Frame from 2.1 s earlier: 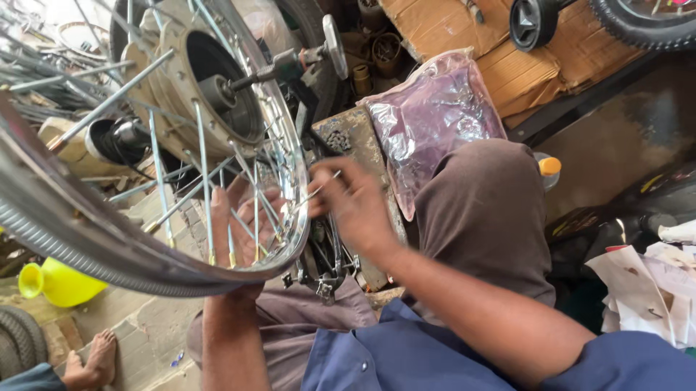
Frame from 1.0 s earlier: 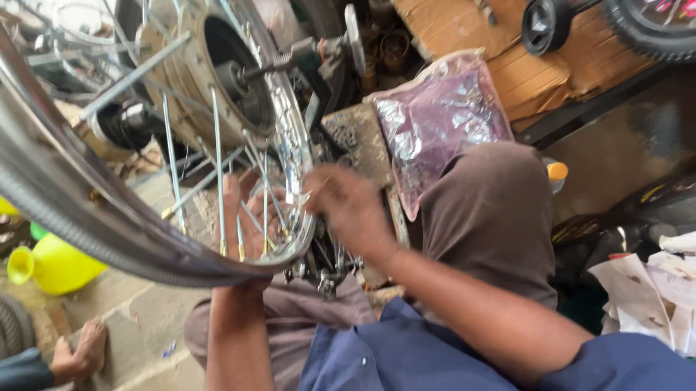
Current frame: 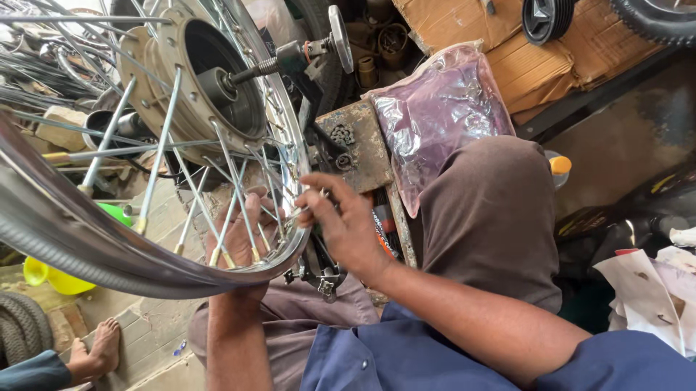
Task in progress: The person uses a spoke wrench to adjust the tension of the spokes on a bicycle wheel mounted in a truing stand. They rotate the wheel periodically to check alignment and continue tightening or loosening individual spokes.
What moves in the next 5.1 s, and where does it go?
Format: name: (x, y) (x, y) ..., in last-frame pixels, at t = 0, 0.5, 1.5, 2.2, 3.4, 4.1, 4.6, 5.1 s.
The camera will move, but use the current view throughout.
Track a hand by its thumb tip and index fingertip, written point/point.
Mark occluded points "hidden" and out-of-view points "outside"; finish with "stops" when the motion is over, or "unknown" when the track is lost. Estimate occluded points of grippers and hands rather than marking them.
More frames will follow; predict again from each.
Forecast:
chrome spoked wheel: (163, 111) (165, 114) (168, 112) (168, 115) (171, 120) (166, 110) (169, 105) (124, 130)
small metal spoke wrench: (309, 204) (308, 207) (305, 212) (305, 206) (306, 216) (296, 223) (318, 181) (353, 139)
left hand: (248, 202)/(260, 196) (249, 197)/(264, 195) (248, 197)/(259, 201) (247, 198)/(259, 201) (249, 197)/(263, 201) (261, 189)/(269, 181) (257, 179)/(267, 185) (28, 131)/(93, 172)
right hand: (312, 197)/(304, 184) (291, 255)/(275, 222) (312, 199)/(302, 187) (306, 195)/(292, 173) (309, 209)/(301, 184) (271, 231)/(271, 223) (320, 157)/(317, 155) (352, 139)/(356, 131)

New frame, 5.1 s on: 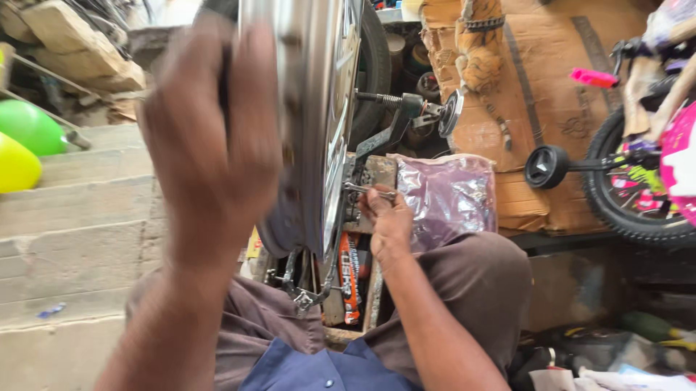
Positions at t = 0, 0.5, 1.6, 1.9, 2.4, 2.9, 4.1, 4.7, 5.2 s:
chrome spoked wheel: (299, 109) (327, 108) (319, 113) (318, 113) (316, 113) (317, 115) (300, 122) (287, 121) (251, 106)
small metal spoke wrench: (370, 191) (380, 200) (378, 200) (378, 200) (376, 200) (376, 200) (368, 200) (365, 201) (356, 204)
left hand: (245, 73)/(245, 122) (275, 262)/(270, 244) (295, 253)/(291, 233) (298, 250)/(296, 239) (302, 252)/(296, 243) (302, 254)/(299, 257) (292, 237)/(273, 220) (299, 253)/(297, 246) (271, 259)/(279, 255)
right hand: (370, 191)/(375, 186) (373, 199)/(377, 196) (369, 199)/(374, 196) (368, 198)/(373, 195) (368, 198)/(372, 195) (368, 198)/(373, 195) (367, 201)/(373, 197) (364, 202)/(369, 198) (356, 204)/(360, 200)

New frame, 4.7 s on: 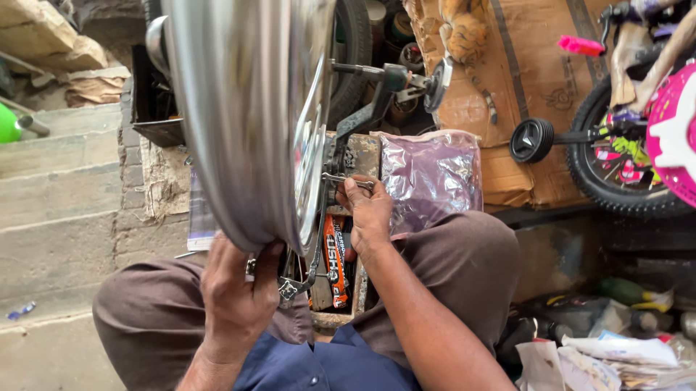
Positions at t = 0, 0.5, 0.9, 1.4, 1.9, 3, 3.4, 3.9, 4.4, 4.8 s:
chrome spoked wheel: (256, 92) (216, 78) (211, 63) (220, 66) (222, 68) (232, 62) (227, 58) (229, 65) stops
small metal spoke wrench: (348, 180) (339, 184) (328, 192) (305, 210) (302, 216) (287, 206) (317, 201) (305, 208) (302, 203) (311, 199)
left hand: (276, 240)/(274, 232) (249, 245)/(258, 241) (249, 159)/(269, 143) (252, 168)/(274, 151) (262, 162)/(290, 172) (250, 156)/(291, 181) (235, 158)/(263, 157) (244, 162)/(274, 162) (247, 161)/(282, 162) (247, 157)/(279, 166)
right hand: (348, 182)/(353, 177) (339, 184)/(343, 179) (343, 179)/(333, 170) (313, 200)/(304, 182) (335, 198)/(324, 176) (309, 173)/(289, 166) (336, 188)/(328, 179) (307, 200)/(311, 197) (325, 187)/(313, 184) (335, 184)/(327, 179)

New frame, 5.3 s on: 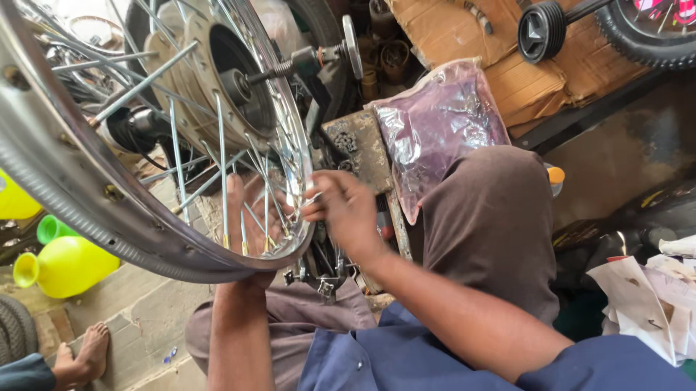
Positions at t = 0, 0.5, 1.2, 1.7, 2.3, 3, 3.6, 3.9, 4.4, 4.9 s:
small metal spoke wrench: (307, 203) (312, 201) (317, 234) (319, 232) (296, 207) (298, 228) (310, 229) (308, 217) (307, 210) (304, 208)
left hand: (229, 187)/(272, 179) (193, 192)/(257, 194) (216, 191)/(254, 186) (234, 191)/(256, 184) (221, 202)/(249, 192) (222, 202)/(246, 191) (223, 202)/(249, 191) (225, 200)/(252, 194) (219, 229)/(250, 187) (229, 217)/(255, 185)
right hand: (324, 177)/(313, 174) (330, 175)/(317, 170) (299, 245)/(294, 229) (303, 242)/(296, 226) (303, 171)/(294, 168) (305, 228)/(302, 211) (304, 237)/(302, 220) (320, 204)/(312, 192) (326, 187)/(320, 178) (319, 178)/(303, 170)

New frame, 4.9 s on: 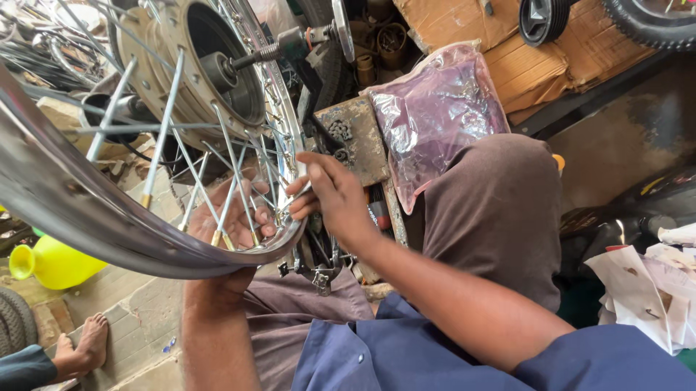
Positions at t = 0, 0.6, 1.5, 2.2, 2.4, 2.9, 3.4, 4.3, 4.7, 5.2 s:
chrome spoked wheel: (165, 102) (162, 95) (154, 83) (222, 48) (224, 31) (198, 28) (190, 37) (233, 73) (237, 90) (228, 97)
small metal spoke wrench: (297, 197) (304, 195) (311, 186) hidden hidden hidden hidden hidden hidden hidden
left hand: (217, 207)/(244, 174) (208, 192)/(238, 160) (188, 178)/(200, 146) (187, 78)/(192, 72) (191, 86)/(189, 57) outside outside (270, 229)/(263, 220) (280, 238)/(275, 229) (279, 234)/(271, 221)
right hand: (311, 166)/(296, 158) (321, 173)/(311, 169) (317, 132)/(306, 125) (266, 26)/(276, 27) (267, 25)/(276, 27) (272, 54)/(253, 22) (269, 68)/(241, 30) (323, 151)/(346, 133) (320, 155)/(348, 141) (320, 152)/(347, 139)

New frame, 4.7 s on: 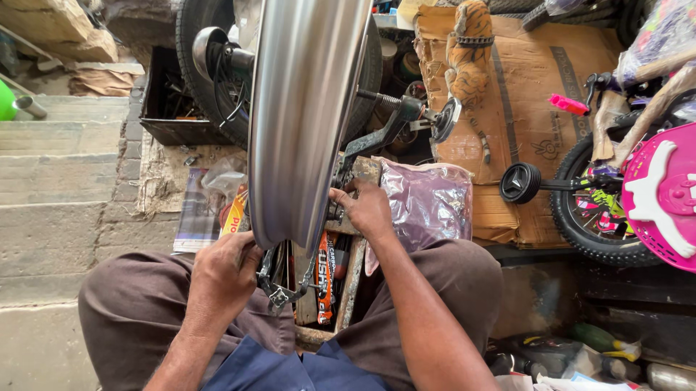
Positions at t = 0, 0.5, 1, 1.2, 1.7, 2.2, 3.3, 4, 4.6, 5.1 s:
chrome spoked wheel: (304, 109) (306, 113) (310, 114) (310, 116) (311, 117) (313, 117) (311, 127) (303, 122) (268, 106) (265, 97)
small metal spoke wrench: hidden hidden hidden hidden hidden hidden hidden hidden (335, 209) (313, 198)
left hand: (259, 247)/(258, 236) (273, 244)/(272, 228) (282, 246)/(280, 234) (280, 246)/(279, 234) (279, 244)/(280, 234) (282, 242)/(282, 236) (285, 217)/(273, 201) (281, 246)/(278, 239) (267, 255)/(268, 257) (266, 252)/(267, 244)
right hand: (325, 194)/(347, 195) (327, 192)/(348, 192) (327, 191)/(347, 194) (327, 192)/(347, 195) (326, 190)/(347, 194) (333, 188)/(346, 194) (350, 198)/(351, 183) (328, 196)/(348, 194) (347, 203)/(343, 198) (319, 197)/(316, 194)

